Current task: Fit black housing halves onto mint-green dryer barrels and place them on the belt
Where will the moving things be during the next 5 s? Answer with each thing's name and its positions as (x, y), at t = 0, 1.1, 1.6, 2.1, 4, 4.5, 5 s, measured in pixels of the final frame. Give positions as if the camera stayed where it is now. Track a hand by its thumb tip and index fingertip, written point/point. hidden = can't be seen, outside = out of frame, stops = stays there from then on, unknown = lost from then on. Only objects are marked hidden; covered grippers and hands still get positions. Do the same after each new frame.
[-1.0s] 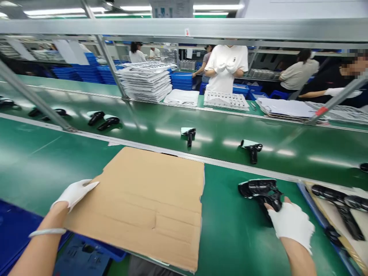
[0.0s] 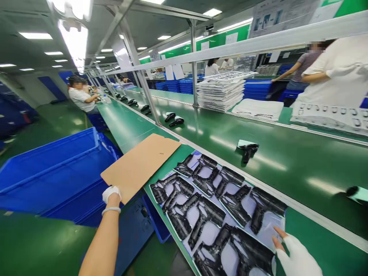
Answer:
black and mint housing half: (265, 207) hidden (321, 246) (250, 238) (281, 263) (280, 268) (280, 275)
black and mint housing half: (236, 204) (234, 204) (215, 193) (232, 221) (267, 246) (265, 252) outside
left hand: (124, 176)/(119, 176) (228, 208)/(233, 215) (216, 190)/(212, 183) (242, 221)/(244, 208) (273, 268)/(251, 210) (272, 265)/(253, 212) outside/(261, 219)

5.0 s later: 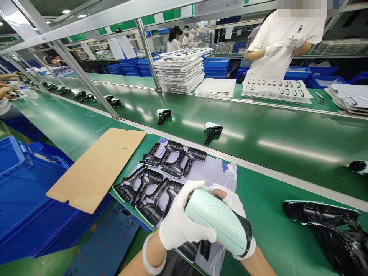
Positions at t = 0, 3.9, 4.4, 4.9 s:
black and mint housing half: (221, 219) hidden hidden (212, 137)
black and mint housing half: (213, 226) hidden hidden (212, 133)
black and mint housing half: hidden (130, 198) (141, 181) (164, 187)
black and mint housing half: (151, 156) (146, 157) (161, 146) (166, 183)
left hand: (217, 247)/(204, 184) (122, 190)/(131, 187) (134, 176)/(140, 193) (163, 174)/(177, 179)
right hand: (214, 198)/(210, 202) (147, 154)/(148, 150) (173, 156)/(174, 162) (192, 190)/(179, 176)

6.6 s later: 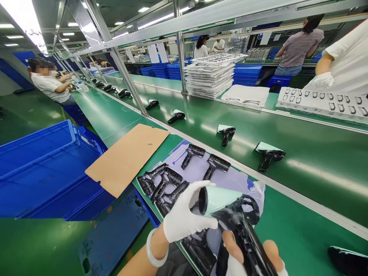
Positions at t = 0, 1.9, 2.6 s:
black and mint housing half: (224, 201) (232, 248) (232, 254)
black and mint housing half: (231, 211) (241, 241) (246, 252)
left hand: (218, 226)/(209, 183) outside/(222, 197) outside/(231, 201)
right hand: (245, 237)/(220, 261) (225, 224)/(224, 228) (253, 203)/(254, 195)

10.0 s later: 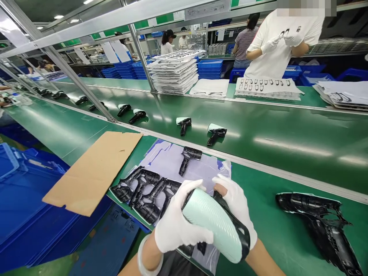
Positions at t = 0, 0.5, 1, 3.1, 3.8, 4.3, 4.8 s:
black and mint housing half: (221, 220) (212, 221) (203, 204) (213, 133) stops
black and mint housing half: (210, 226) (200, 219) (192, 205) (213, 130) stops
black and mint housing half: (190, 156) (190, 156) (190, 156) (211, 201) (220, 204) (254, 218) hidden
black and mint housing half: hidden hidden hidden (191, 197) (198, 202) (213, 209) (257, 257)
left hand: (213, 245)/(202, 181) (214, 241)/(203, 180) (186, 173)/(197, 177) (196, 187)/(208, 191) (207, 206)/(213, 193) (228, 228)/(222, 203) (274, 275)/(263, 259)

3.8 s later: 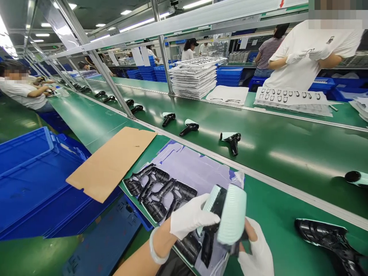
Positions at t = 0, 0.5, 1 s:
black and mint housing half: (233, 217) (271, 241) hidden
black and mint housing half: (212, 211) (226, 221) outside
left hand: (224, 217)/(227, 204) (243, 245)/(237, 217) outside
right hand: (236, 232)/(233, 212) (249, 246)/(256, 239) unknown

